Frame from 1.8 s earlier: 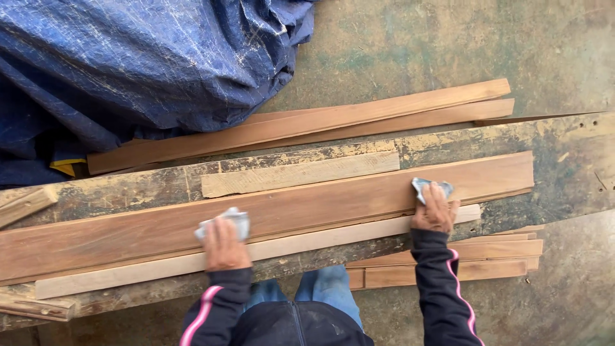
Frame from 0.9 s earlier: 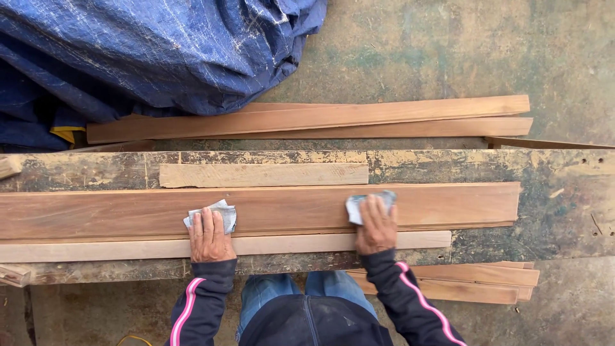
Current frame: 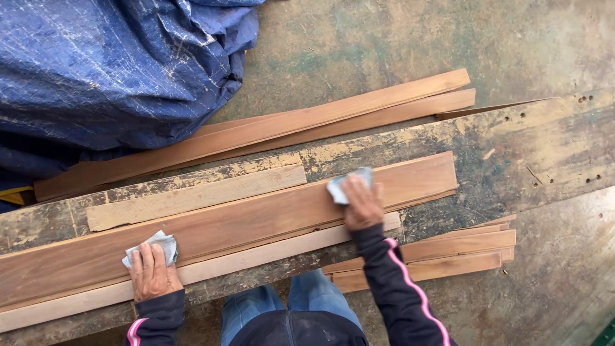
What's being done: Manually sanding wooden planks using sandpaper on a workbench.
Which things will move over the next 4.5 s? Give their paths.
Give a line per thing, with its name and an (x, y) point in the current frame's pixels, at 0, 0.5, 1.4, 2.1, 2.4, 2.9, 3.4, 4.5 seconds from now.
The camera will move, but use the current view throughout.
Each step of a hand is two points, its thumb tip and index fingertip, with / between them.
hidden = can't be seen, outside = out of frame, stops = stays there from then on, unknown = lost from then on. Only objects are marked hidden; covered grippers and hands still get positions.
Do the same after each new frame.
wide reddish-brown wooden plank: (154, 245) (155, 242) (153, 245) (150, 245) (151, 246) (152, 247) (158, 242) (177, 238)
folded blue-green sandpaper: (350, 185) (331, 204) (388, 199) (303, 225) (362, 192) (388, 186) (419, 180) (248, 228)
folded pale grey sandpaper: (151, 251) (174, 241) (178, 238) (180, 238) (181, 240) (181, 238) (181, 239) (98, 265)
left hand: (172, 263)/(157, 246) (193, 255)/(180, 237) (198, 252)/(185, 234) (198, 250)/(186, 233) (200, 250)/(187, 234) (201, 251)/(186, 233) (200, 252)/(187, 235) (100, 284)/(104, 260)
right hand: (356, 201)/(345, 184) (344, 214)/(334, 197) (385, 211)/(388, 195) (322, 231)/(311, 213) (354, 206)/(355, 188) (374, 199)/(375, 182) (404, 192)/(406, 177) (249, 241)/(243, 225)

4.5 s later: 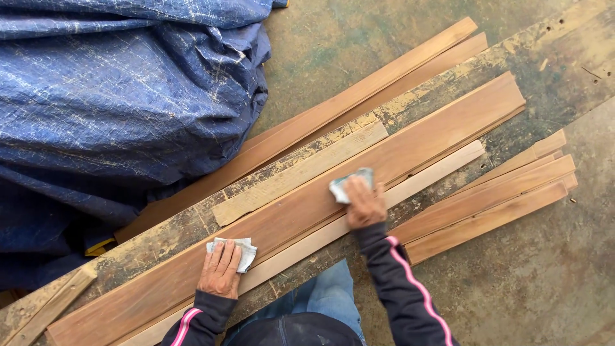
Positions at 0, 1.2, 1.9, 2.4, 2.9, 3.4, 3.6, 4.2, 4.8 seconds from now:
wide reddish-brown wooden plank: (286, 217) (279, 224) (278, 225) (280, 223) (278, 226) (281, 223) (285, 216) (278, 221) (275, 224)
folded blue-green sandpaper: (352, 185) (408, 167) (409, 142) (448, 125) (396, 144) (275, 215) (253, 235) (226, 243) (284, 204)
folded pale grey sandpaper: (233, 254) (229, 254) (230, 256) (230, 255) (229, 257) (230, 261) (166, 288) (157, 293) (158, 295)
left hand: (237, 271)/(238, 248) (236, 274)/(236, 249) (237, 275)/(235, 249) (237, 274)/(236, 249) (238, 273)/(235, 249) (231, 278)/(228, 256) (174, 305)/(171, 282) (164, 311)/(160, 287) (164, 312)/(159, 288)
right hand: (355, 197)/(347, 183) (403, 185)/(398, 167) (401, 153)/(404, 141) (424, 136)/(426, 125) (400, 160)/(392, 142) (287, 229)/(277, 208) (268, 248)/(251, 232) (240, 251)/(224, 237) (289, 219)/(275, 204)

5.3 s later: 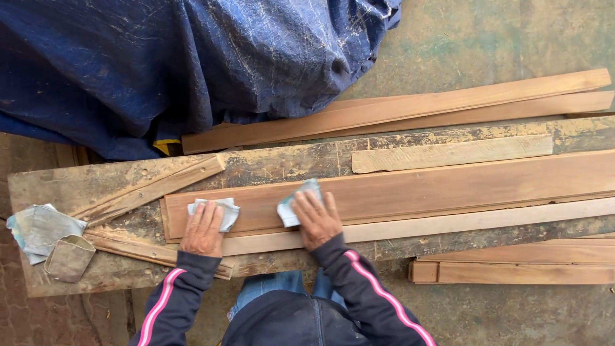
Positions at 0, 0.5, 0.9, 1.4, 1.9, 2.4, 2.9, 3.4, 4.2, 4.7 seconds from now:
wide reddish-brown wooden plank: (413, 190) (392, 201) (378, 200) (379, 204) (394, 209) (381, 219) (369, 224) (364, 221) (360, 221) (356, 223)
folded blue-green sandpaper: (299, 203) (270, 217) (436, 193) (406, 193) (351, 212) (345, 215) (353, 213) (382, 205) (326, 201) (347, 205)
folded pale grey sandpaper: (214, 213) (189, 213) (190, 210) (223, 218) (269, 226) stops
left hand: (219, 231)/(220, 208) (201, 231)/(195, 208) (203, 228)/(196, 206) (245, 221)/(227, 213) (288, 224)/(270, 220) (285, 224)/(265, 221) stops
right hand: (313, 219)/(304, 197) (287, 230)/(278, 208) (415, 202)/(422, 189) (414, 208)/(398, 192) (375, 218)/(353, 213) (366, 222)/(344, 219) (373, 219)/(350, 218) (394, 216)/(374, 209) (348, 212)/(327, 207) (365, 214)/(345, 210)

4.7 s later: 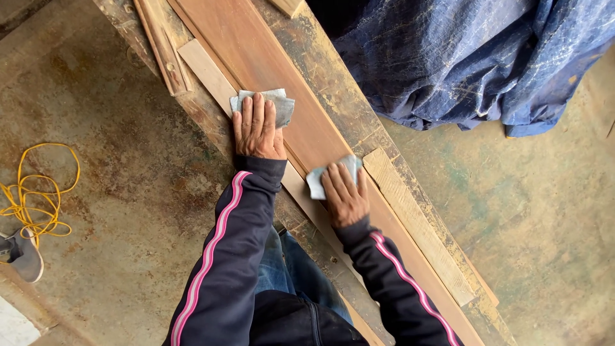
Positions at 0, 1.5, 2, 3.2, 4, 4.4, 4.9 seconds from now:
wide reddish-brown wooden plank: (348, 190) (365, 201) (375, 212) (329, 160) (380, 220) (376, 225) (351, 197)
folded blue-green sandpaper: (333, 177) (402, 265) (399, 251) (267, 60) (406, 273) (304, 152) (307, 131)
folded pale grey sandpaper: (263, 108) (266, 109) (267, 108) outside (224, 33) (219, 38) outside
left hand: (280, 126)/(270, 100) (282, 124)/(272, 100) (284, 126)/(273, 102) (126, 5)/outside (224, 59)/(234, 35) (222, 64)/(230, 40) outside
right hand: (334, 199)/(329, 178) (389, 269)/(393, 252) (396, 263)/(395, 244) (267, 89)/(261, 53) (387, 266)/(404, 256) (304, 180)/(316, 155) (289, 142)/(306, 122)

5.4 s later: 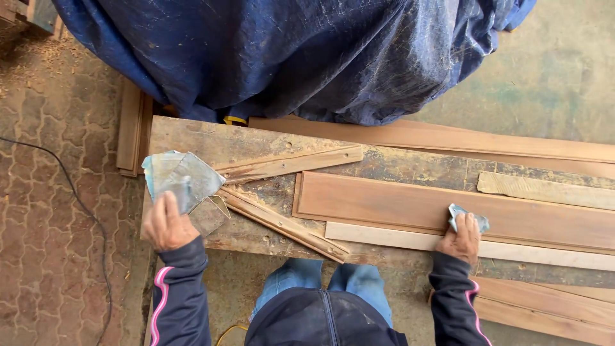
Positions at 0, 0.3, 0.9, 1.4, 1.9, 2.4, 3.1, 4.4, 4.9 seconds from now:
wide reddish-brown wooden plank: (519, 219) (519, 219) (519, 219) (499, 223) (514, 237) (520, 232) (466, 246) (474, 241) (469, 243)
folded blue-green sandpaper: (467, 219) (320, 197) (332, 211) (494, 247) (508, 261) (457, 230) (328, 254) (288, 257) (299, 260)
folded pale grey sandpaper: (175, 195) (214, 217) (202, 206) stops
left hand: (182, 211)/(174, 193) (220, 231)/(217, 214) (224, 228)/(219, 205) (281, 176)/(268, 173) (271, 186)/(271, 183) (260, 240)/(244, 235) (287, 232)/(269, 235) (282, 233)/(263, 235) (281, 233)/(262, 236)
right hand: (450, 224)/(455, 211) (337, 212)/(329, 191) (346, 229)/(338, 207) (485, 251)/(495, 246) (519, 261)/(512, 254) (457, 246)/(458, 231) (341, 268)/(321, 260) (301, 277)/(286, 260) (303, 277)/(292, 260)

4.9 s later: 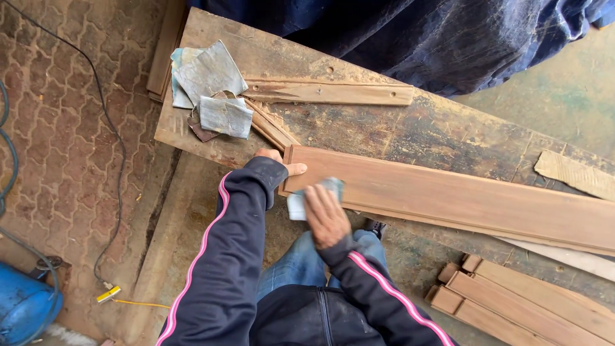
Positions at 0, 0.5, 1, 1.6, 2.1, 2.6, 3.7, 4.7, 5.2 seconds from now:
wide reddish-brown wooden plank: (529, 213) (545, 212) (583, 220) (587, 227) (586, 224) (593, 226) (578, 225) (540, 227) (508, 223)
folded blue-green sandpaper: (315, 198) (360, 202) (466, 228) (489, 230) (531, 240) (513, 237) (465, 228) (359, 201) (344, 210)
left hand: (301, 170)/(279, 171) (302, 172)/(278, 175) (363, 192)/(345, 188) (354, 192)/(336, 186) (354, 193)/(336, 186) (358, 193)/(338, 187) (452, 231)/(454, 218) (306, 178)/(288, 181) (300, 176)/(291, 182)
right hand: (316, 218)/(308, 196) (360, 219)/(353, 199) (456, 242)/(449, 223) (483, 248)/(479, 229) (518, 256)/(511, 234) (502, 250)/(499, 232) (472, 239)/(470, 212) (364, 205)/(367, 200) (349, 207)/(352, 205)

